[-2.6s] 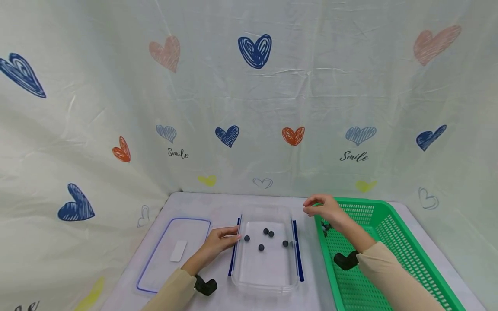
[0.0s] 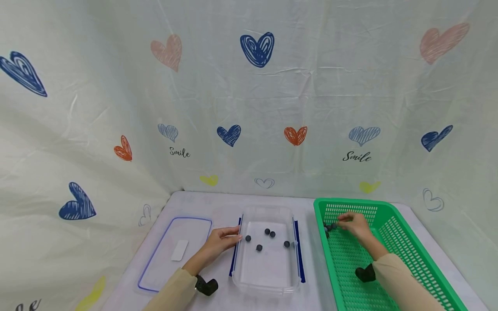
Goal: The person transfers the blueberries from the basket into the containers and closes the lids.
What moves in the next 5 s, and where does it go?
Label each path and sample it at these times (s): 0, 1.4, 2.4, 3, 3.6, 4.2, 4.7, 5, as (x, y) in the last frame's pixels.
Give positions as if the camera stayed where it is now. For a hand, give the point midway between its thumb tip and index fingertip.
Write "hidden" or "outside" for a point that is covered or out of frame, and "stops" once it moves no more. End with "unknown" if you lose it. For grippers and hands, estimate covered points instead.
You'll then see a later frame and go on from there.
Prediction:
dark blueberry: (334, 226) (334, 227) (336, 224) (336, 220) (335, 215) (332, 212) (326, 209) (324, 208)
right hand: (339, 224) (335, 229) (339, 227) (338, 223) (336, 218) (332, 214) (327, 210) (323, 208)

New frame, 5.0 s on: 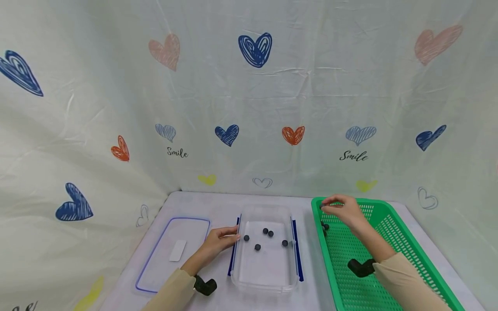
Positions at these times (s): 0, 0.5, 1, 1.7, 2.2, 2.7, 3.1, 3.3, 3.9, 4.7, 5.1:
dark blueberry: (321, 207) (312, 205) (300, 205) (288, 209) (281, 214) (279, 218) (279, 220) (279, 221) (278, 225) (265, 237) (265, 237)
right hand: (321, 207) (311, 206) (300, 205) (288, 209) (280, 215) (278, 220) (278, 223) (278, 224) (277, 226) (281, 222) (286, 217)

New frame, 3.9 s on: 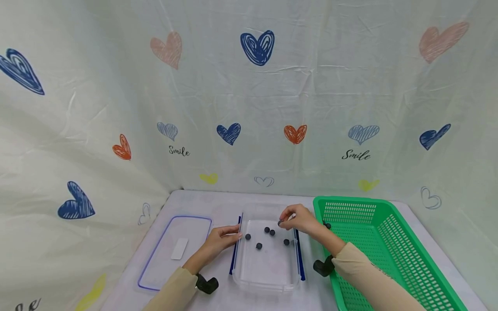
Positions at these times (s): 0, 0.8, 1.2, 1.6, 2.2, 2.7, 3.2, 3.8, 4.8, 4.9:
dark blueberry: (279, 224) (266, 236) stops
right hand: (279, 225) (283, 222) (287, 216) (295, 213) (308, 210) (318, 211) (324, 216) (328, 225) (329, 232) (329, 232)

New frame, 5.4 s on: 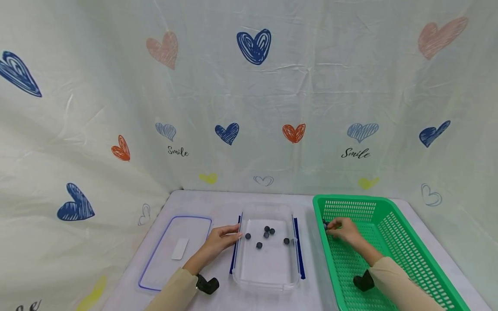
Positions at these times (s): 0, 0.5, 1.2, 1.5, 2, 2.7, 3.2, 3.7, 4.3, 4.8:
dark blueberry: (328, 232) (327, 232) (327, 231) (327, 231) (328, 230) (331, 227) (333, 222) (335, 217) (335, 212) (331, 209)
right hand: (328, 233) (327, 234) (326, 234) (327, 234) (329, 233) (334, 229) (335, 225) (335, 221) (334, 214) (330, 210)

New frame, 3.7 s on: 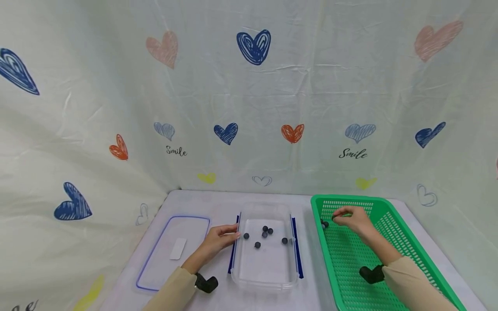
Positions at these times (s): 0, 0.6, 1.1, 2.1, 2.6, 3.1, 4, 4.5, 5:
dark blueberry: (333, 217) (333, 211) (329, 208) (316, 201) (307, 202) (299, 204) (286, 217) (283, 222) (280, 227)
right hand: (333, 221) (332, 214) (328, 210) (315, 203) (306, 202) (297, 205) (284, 219) (280, 225) (278, 230)

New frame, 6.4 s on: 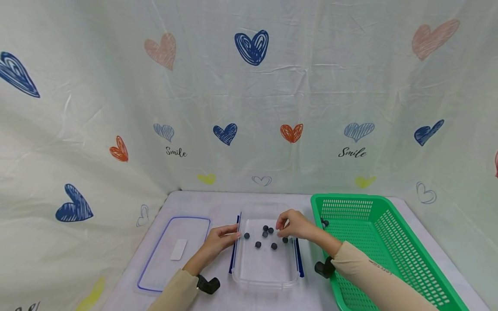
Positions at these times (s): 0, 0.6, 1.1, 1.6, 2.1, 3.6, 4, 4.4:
right hand: (277, 236) (280, 230) (289, 221) (304, 214) (317, 213) (327, 224) stops

